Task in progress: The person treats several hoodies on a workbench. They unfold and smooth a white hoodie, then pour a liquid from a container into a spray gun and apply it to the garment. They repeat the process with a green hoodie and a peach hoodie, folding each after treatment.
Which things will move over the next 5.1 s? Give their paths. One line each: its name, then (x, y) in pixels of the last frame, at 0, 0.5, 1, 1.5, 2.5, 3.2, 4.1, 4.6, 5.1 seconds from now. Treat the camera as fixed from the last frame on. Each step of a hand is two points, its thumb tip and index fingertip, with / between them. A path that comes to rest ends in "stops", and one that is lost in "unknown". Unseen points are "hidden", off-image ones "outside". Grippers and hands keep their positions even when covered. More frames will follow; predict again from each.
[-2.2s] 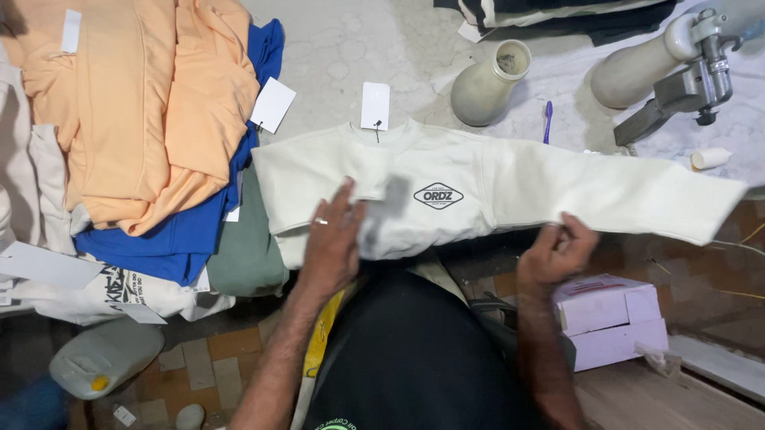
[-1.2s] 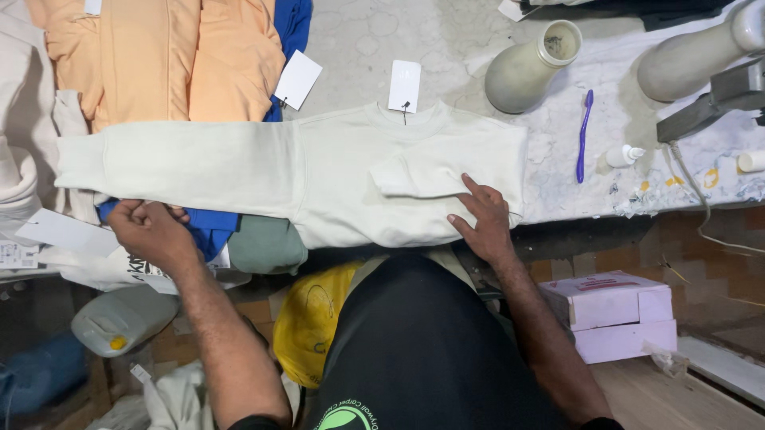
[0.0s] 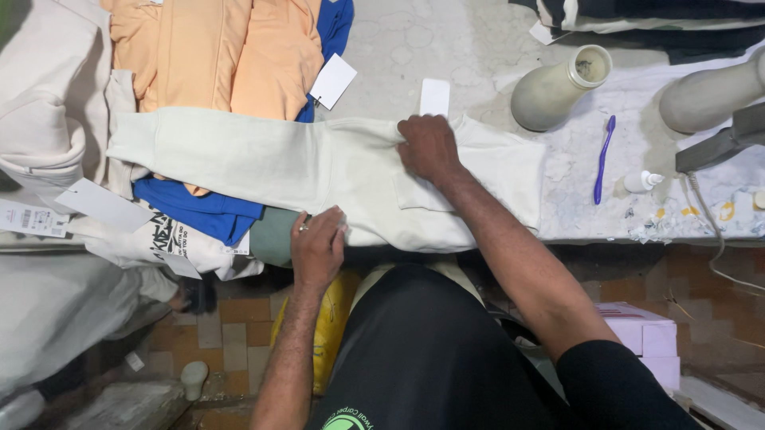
white sweatshirt with black logo: (394, 185) (436, 213) (536, 161) (528, 138) (525, 151) (515, 159) (508, 159) (525, 148) (520, 136)
metal spray gun with canister: (723, 113) (723, 113) (723, 113) (723, 113) (748, 108) (674, 226) (673, 222) (762, 202) (750, 98)
left hand: (343, 224)/(339, 206) (456, 206)/(475, 184) (559, 92)/(542, 92) (555, 42)/(528, 55) (565, 108)/(540, 59) (568, 146)/(553, 100) (572, 148)/(555, 105) (550, 105)/(523, 49) (518, 31)/(500, 45)
right hand: (395, 149)/(402, 135) (515, 156)/(491, 149) (616, 116)/(586, 104) (590, 49)/(568, 46) (690, 133)/(699, 127) (610, 272)/(638, 253) (601, 271)/(629, 249) (701, 237)/(707, 234) (691, 116)/(700, 116)

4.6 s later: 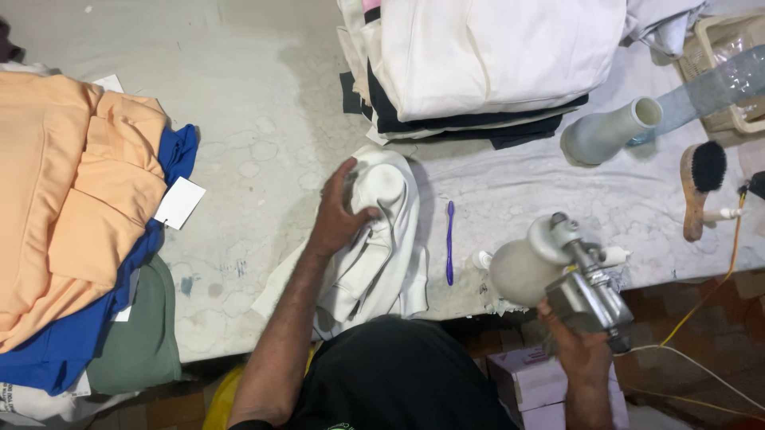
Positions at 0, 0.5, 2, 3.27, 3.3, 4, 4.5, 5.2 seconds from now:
white sweatshirt with black logo: (368, 245) (369, 232) outside (211, 308) (207, 309) (251, 287) (259, 306) (257, 268)
metal spray gun with canister: (564, 277) (549, 181) (522, 197) stops
left hand: (380, 205)/(351, 159) (341, 146)/(332, 156) outside (3, 372)/(1, 369) outside (185, 353)/(172, 340) (201, 366)/(203, 356) (181, 281)/(157, 260)
right hand: (542, 304)/(554, 298) (519, 193)/(531, 189) (509, 352)/(503, 344) (374, 279)/(373, 246) (353, 285)/(355, 249) (363, 330)/(363, 321) (374, 335)/(371, 323) (339, 261)/(353, 226)

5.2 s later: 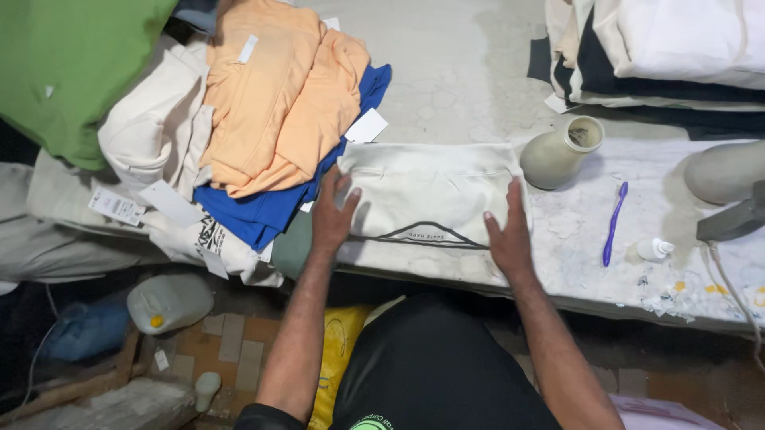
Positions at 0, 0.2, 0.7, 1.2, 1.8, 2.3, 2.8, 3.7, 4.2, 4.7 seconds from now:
white sweatshirt with black logo: (428, 197) (426, 196) (408, 191) (432, 189) (576, 166) outside outside outside stops
green hoodie: (66, 66) (66, 66) (66, 66) (66, 66) (66, 66) (66, 66) (66, 66) outside (305, 165) (316, 170)
left hand: (352, 197)/(335, 176) (364, 205)/(349, 179) (357, 185)/(335, 178) (353, 173)/(337, 176) (411, 152)/(414, 132) (500, 152)/(493, 135) (405, 236)/(398, 222) outside (390, 227)/(390, 197) (247, 205)/(220, 204)
right hand: (493, 216)/(514, 187) (482, 225)/(498, 199) (455, 163)/outside (499, 220)/(543, 189) (706, 220)/(725, 201) outside (700, 43)/(750, 16) (404, 215)/(407, 142) unknown

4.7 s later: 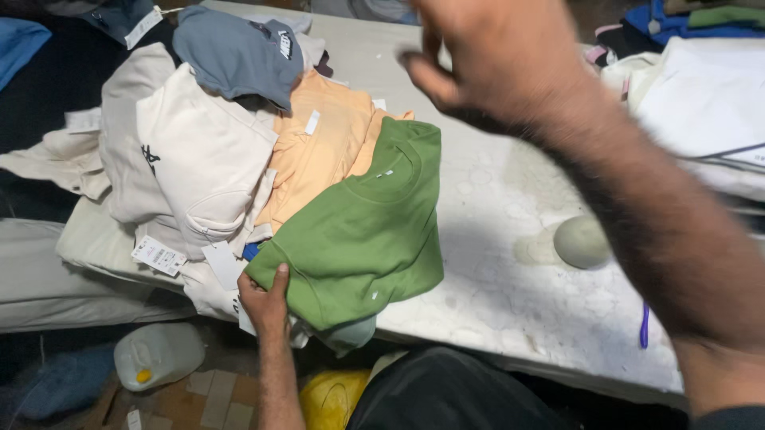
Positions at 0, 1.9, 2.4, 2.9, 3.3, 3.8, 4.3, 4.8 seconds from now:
green hoodie: (365, 239) (447, 261) (449, 270) (453, 268) (412, 325) (412, 181) stops

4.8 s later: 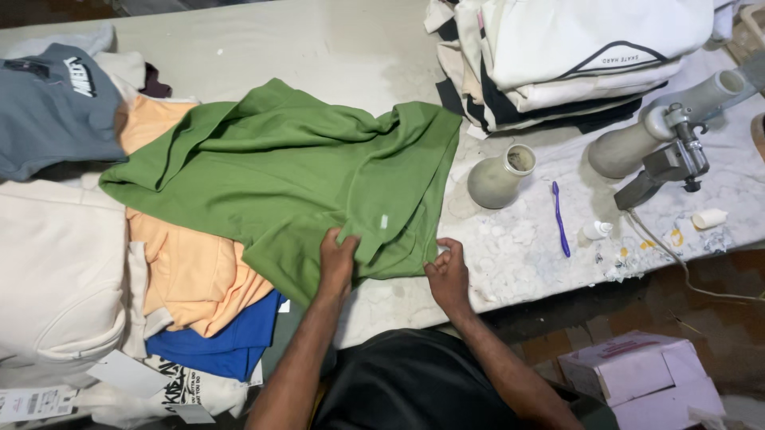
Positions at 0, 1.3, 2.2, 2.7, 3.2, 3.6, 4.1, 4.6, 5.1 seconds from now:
green hoodie: (311, 179) (319, 192) (320, 184) (321, 197) (302, 205) (295, 195) (308, 190) (322, 204) (329, 210)
small white sticker: (384, 221) hidden hidden (622, 282) (679, 251) hidden hidden hidden hidden
left hand: (359, 232)/(354, 227) (360, 255)/(358, 229) (362, 246)/(354, 222) (345, 305)/(330, 301) (329, 301)/(317, 305) (338, 288)/(330, 295) (323, 267)/(311, 272) (481, 225)/(474, 211) (540, 218)/(537, 209)
right hand: (424, 259)/(438, 236) (369, 263)/(373, 258) (400, 295)/(402, 292) (597, 292)/(598, 291) (630, 266)/(646, 265) (497, 268)/(498, 261) (418, 227)/(408, 214) (487, 244)/(504, 188) (545, 237)/(530, 235)

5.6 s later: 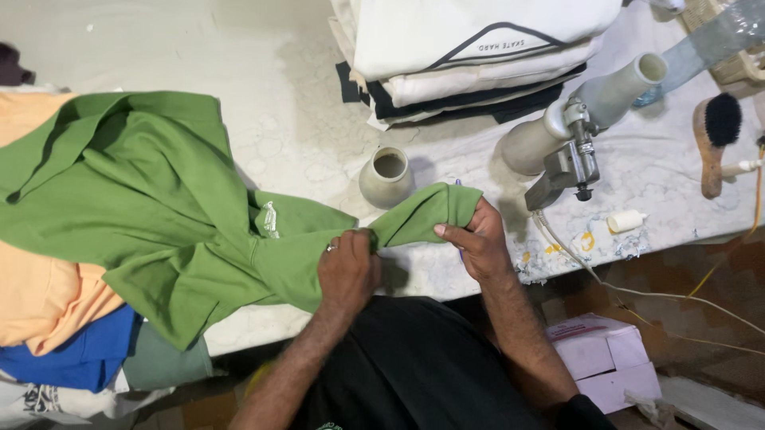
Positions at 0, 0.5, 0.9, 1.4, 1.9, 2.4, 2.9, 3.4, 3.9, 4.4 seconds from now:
green hoodie: (191, 221) (180, 216) (177, 218) (174, 213) (180, 207) (184, 208) (192, 210) (194, 212) (182, 206) (183, 211)
left hand: (370, 252)/(361, 233) (335, 262)/(341, 264) (398, 248)/(406, 214) (387, 222)/(383, 231) (373, 187)/(369, 193) (368, 168)/(365, 178) (371, 163)/(370, 178) (374, 153)/(370, 170) (407, 217)/(386, 213) (397, 219)/(374, 206)
right hand: (443, 229)/(447, 202) (457, 235)/(449, 203) (415, 265)/(406, 257) (412, 236)/(403, 232) (406, 189)/(412, 188) (412, 163)/(413, 166) (406, 161)/(406, 166) (400, 156)/(401, 161) (404, 182)/(411, 157) (407, 186)/(410, 176)

